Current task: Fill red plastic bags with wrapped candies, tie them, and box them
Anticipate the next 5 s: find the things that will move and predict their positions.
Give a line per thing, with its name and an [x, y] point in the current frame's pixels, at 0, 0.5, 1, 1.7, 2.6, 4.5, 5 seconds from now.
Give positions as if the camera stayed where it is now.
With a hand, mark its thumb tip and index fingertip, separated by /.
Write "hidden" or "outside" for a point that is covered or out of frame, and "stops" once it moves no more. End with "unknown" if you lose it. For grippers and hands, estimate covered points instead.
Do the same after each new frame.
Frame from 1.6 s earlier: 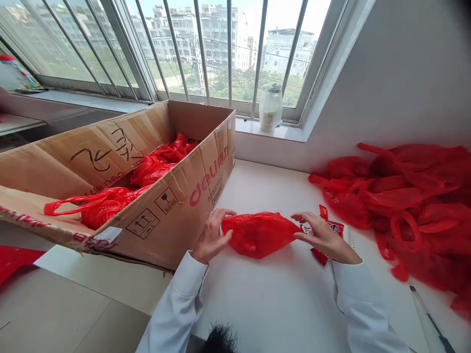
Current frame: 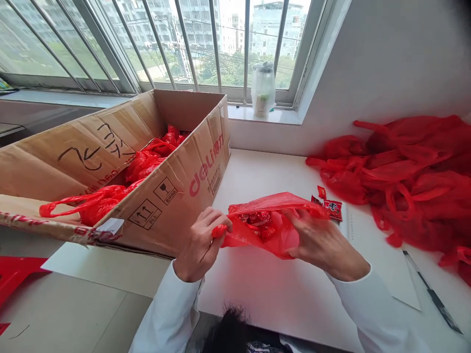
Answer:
red plastic bag of candies: [266, 225] [276, 230] [263, 229] [261, 231] [243, 221] [251, 222] [253, 224]
red candy packet with black character: [333, 209] [333, 209] [333, 209] [333, 209] [333, 209] [342, 195] [252, 207]
left hand: [226, 227]/[231, 239] [265, 253]/[264, 240] [233, 241]/[237, 230] [238, 234]/[239, 216] [238, 213]/[242, 201] [224, 223]/[228, 222] [224, 229]/[222, 229]
right hand: [287, 243]/[281, 216] [273, 256]/[270, 232] [273, 231]/[271, 217] [274, 217]/[268, 214] [248, 208]/[251, 205] [342, 188]/[351, 183] [268, 208]/[259, 203]

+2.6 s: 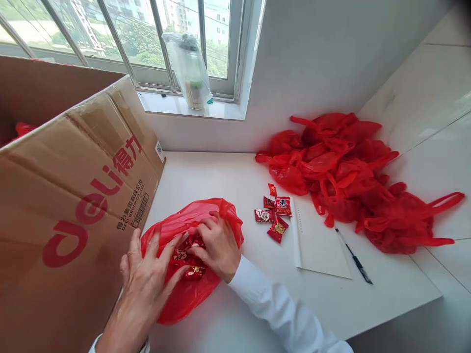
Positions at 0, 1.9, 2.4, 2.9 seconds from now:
red plastic bag of candies: [191, 257] [194, 265] [195, 271] [207, 275]
red candy packet with black character: [283, 206] [292, 211] [194, 247] hidden
left hand: [177, 258]/[181, 239] [137, 307]/[150, 295] [133, 326]/[135, 317] [126, 345]/[135, 325]
right hand: [191, 246]/[196, 238] [291, 205]/[297, 196] [217, 242]/[205, 236] [278, 195]/[273, 189]

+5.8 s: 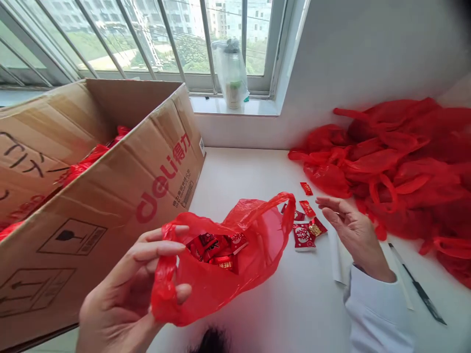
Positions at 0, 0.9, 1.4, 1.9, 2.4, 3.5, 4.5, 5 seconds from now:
red plastic bag of candies: [224, 257] [230, 257] [239, 256] [231, 279] [226, 263] [219, 266] [36, 271] outside
left hand: [181, 277]/[176, 253] [174, 295]/[184, 289] [158, 316]/[177, 258] [239, 233]/[252, 245] [231, 219]/[240, 227] [210, 297]/[207, 280] unknown
right hand: [321, 211]/[316, 199] [328, 227]/[329, 212] [334, 215]/[334, 205] [224, 269]/[201, 256] [253, 256]/[246, 270] [242, 234]/[239, 242] unknown

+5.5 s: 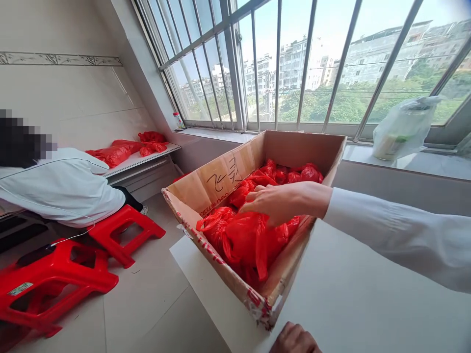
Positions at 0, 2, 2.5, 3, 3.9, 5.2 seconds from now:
red plastic bag of candies: hidden hidden hidden hidden [433, 320] [458, 311]

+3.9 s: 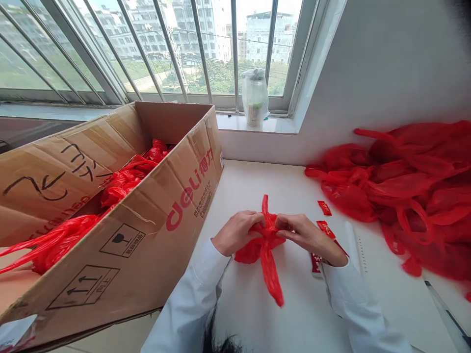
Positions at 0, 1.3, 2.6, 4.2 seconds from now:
red plastic bag of candies: [261, 243] [265, 232] [277, 233] [272, 244]
left hand: [260, 232]/[263, 234] [240, 219]/[238, 223] [239, 245]/[246, 252] [243, 250]/[245, 269]
right hand: [278, 231]/[282, 236] [298, 219]/[300, 223] unknown

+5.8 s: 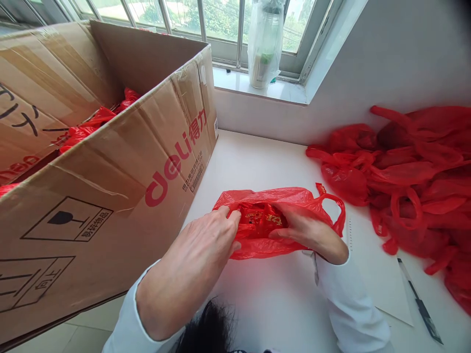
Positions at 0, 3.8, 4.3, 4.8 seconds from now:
red plastic bag of candies: [269, 224] [263, 239] [259, 235] [260, 239]

